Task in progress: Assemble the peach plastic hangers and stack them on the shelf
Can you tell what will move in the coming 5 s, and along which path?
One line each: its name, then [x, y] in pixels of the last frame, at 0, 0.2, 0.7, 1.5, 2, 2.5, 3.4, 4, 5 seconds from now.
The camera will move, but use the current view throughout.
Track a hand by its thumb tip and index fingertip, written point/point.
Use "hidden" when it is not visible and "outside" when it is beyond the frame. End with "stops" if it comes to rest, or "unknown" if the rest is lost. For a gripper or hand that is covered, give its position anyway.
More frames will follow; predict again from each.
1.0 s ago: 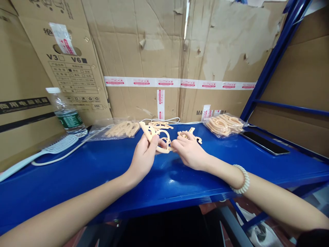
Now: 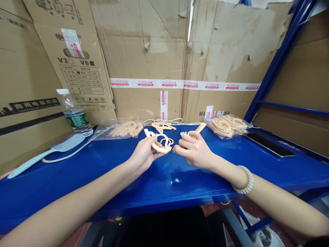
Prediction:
peach folding hanger: [157, 144] [155, 141] [157, 146] [169, 157] [167, 150] [168, 147] [163, 155] [162, 155] [158, 153]
curved peach hanger arm: [194, 134] [197, 126] [183, 135] [181, 139] stops
small peach hanger end piece: hidden hidden hidden hidden hidden hidden [189, 157] [187, 157] [199, 137]
left hand: [158, 135]/[159, 139] [154, 132]/[154, 137] [158, 138]/[159, 141] [173, 155]/[172, 152] [171, 149]/[171, 147] [170, 146]/[172, 144] [169, 150]/[166, 149] [167, 151]/[164, 151] [160, 134]/[160, 141]
right hand: [180, 147]/[177, 150] [190, 132]/[187, 131] [182, 142]/[180, 144] [180, 147]/[178, 145] [176, 153]/[175, 154] [179, 144]/[171, 140] [175, 148]/[174, 154] [174, 148]/[175, 155] [199, 134]/[193, 136]

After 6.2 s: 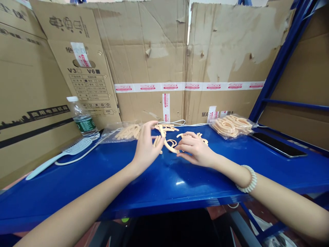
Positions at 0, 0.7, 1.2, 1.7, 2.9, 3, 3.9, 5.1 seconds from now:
peach folding hanger: [168, 144] [165, 146] [161, 151] [151, 139] [154, 149] [154, 149] [156, 147] [155, 145]
peach hanger hook: hidden hidden hidden [186, 142] [169, 141] [167, 142] [170, 143] [170, 143]
left hand: [165, 137]/[161, 127] [175, 151]/[174, 151] [172, 155]/[171, 157] [168, 148]/[166, 149] [159, 154]/[162, 148] stops
right hand: [178, 155]/[175, 152] [178, 154]/[176, 150] [176, 159]/[175, 153] [179, 144]/[178, 142] [171, 146]/[167, 147] [169, 147]/[165, 148] [203, 146]/[195, 142] [185, 153]/[181, 146]

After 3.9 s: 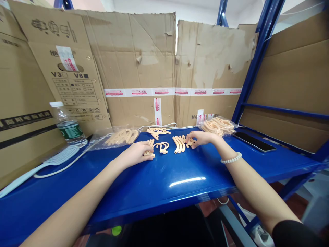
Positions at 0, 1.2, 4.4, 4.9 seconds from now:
right hand: [193, 148]/[186, 144] [178, 155]/[174, 149] [180, 133]/[177, 132] [163, 130]/[161, 127]

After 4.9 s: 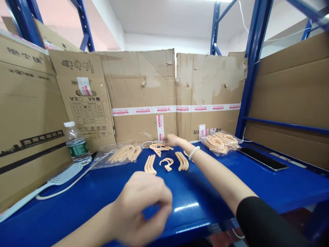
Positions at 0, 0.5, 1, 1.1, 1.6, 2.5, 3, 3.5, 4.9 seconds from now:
peach folding hanger: [160, 147] [158, 146] [160, 145] [162, 142] [170, 166] [168, 168] [159, 162] [160, 164] [158, 192]
small peach hanger end piece: hidden hidden hidden hidden hidden hidden hidden [186, 137] [184, 173]
left hand: [165, 193]/[166, 201] [154, 161]/[154, 164] [152, 159]/[152, 162] [151, 158]/[151, 161] [165, 164]/[166, 155] [168, 168]/[165, 172] [151, 154]/[150, 161] [151, 154]/[149, 161] [168, 174]/[168, 183]
right hand: [166, 145]/[163, 142] [161, 151]/[163, 145] [164, 149]/[165, 142] [167, 148]/[166, 139] [185, 167]/[168, 155] [175, 165]/[166, 152] [178, 160]/[179, 161] [182, 148]/[186, 148] [174, 172]/[171, 179]

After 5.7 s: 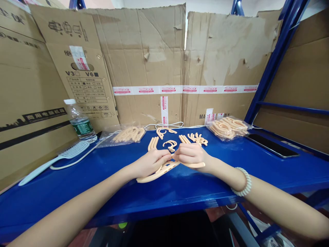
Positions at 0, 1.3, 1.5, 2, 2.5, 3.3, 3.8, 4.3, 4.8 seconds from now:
peach folding hanger: [159, 171] [160, 154] [160, 155] [160, 153] [165, 152] [162, 144] [162, 147] [161, 146] [157, 144]
small peach hanger end piece: [192, 164] [196, 139] [196, 139] hidden hidden hidden hidden hidden hidden
curved peach hanger arm: hidden hidden hidden hidden hidden hidden hidden [186, 139] [201, 127]
left hand: [173, 156]/[166, 166] [160, 140]/[163, 141] [160, 141]/[164, 140] [150, 133]/[166, 140] [166, 143]/[163, 151] [162, 137]/[160, 143] [163, 139]/[164, 147] [160, 138]/[160, 146] [156, 139]/[156, 143]
right hand: [177, 158]/[180, 164] [193, 133]/[187, 125] [175, 159]/[164, 158] [171, 159]/[172, 160] [172, 156]/[171, 158] [182, 147]/[177, 147] [177, 151]/[177, 154] [177, 150]/[176, 154] [196, 129]/[195, 127]

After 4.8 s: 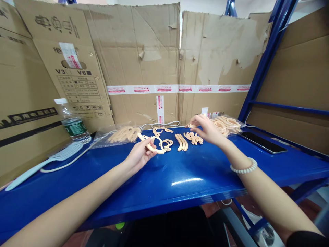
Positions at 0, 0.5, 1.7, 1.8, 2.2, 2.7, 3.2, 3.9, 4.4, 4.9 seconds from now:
peach folding hanger: [153, 144] [154, 145] [160, 145] [160, 146] [163, 147] [159, 151] [156, 154] [157, 157] [149, 157] [149, 155]
curved peach hanger arm: [196, 126] [188, 140] hidden hidden hidden hidden hidden hidden hidden [187, 142]
small peach hanger end piece: hidden hidden hidden hidden hidden [182, 147] [180, 155] [177, 152] [181, 148] [196, 134]
left hand: [152, 139]/[152, 143] [152, 139]/[153, 143] [161, 143]/[162, 147] [161, 143]/[162, 146] [163, 146]/[165, 143] [158, 145]/[162, 140] [161, 149]/[163, 146] [162, 149]/[161, 151] [156, 139]/[159, 144] [154, 138]/[154, 145]
right hand: [191, 128]/[191, 126] [192, 143]/[189, 145] [177, 151]/[169, 151] [177, 151]/[171, 153] [174, 150]/[166, 142] [174, 139]/[174, 136] [168, 147]/[167, 152] [170, 151]/[168, 155] [173, 138]/[174, 143] [198, 131]/[193, 132]

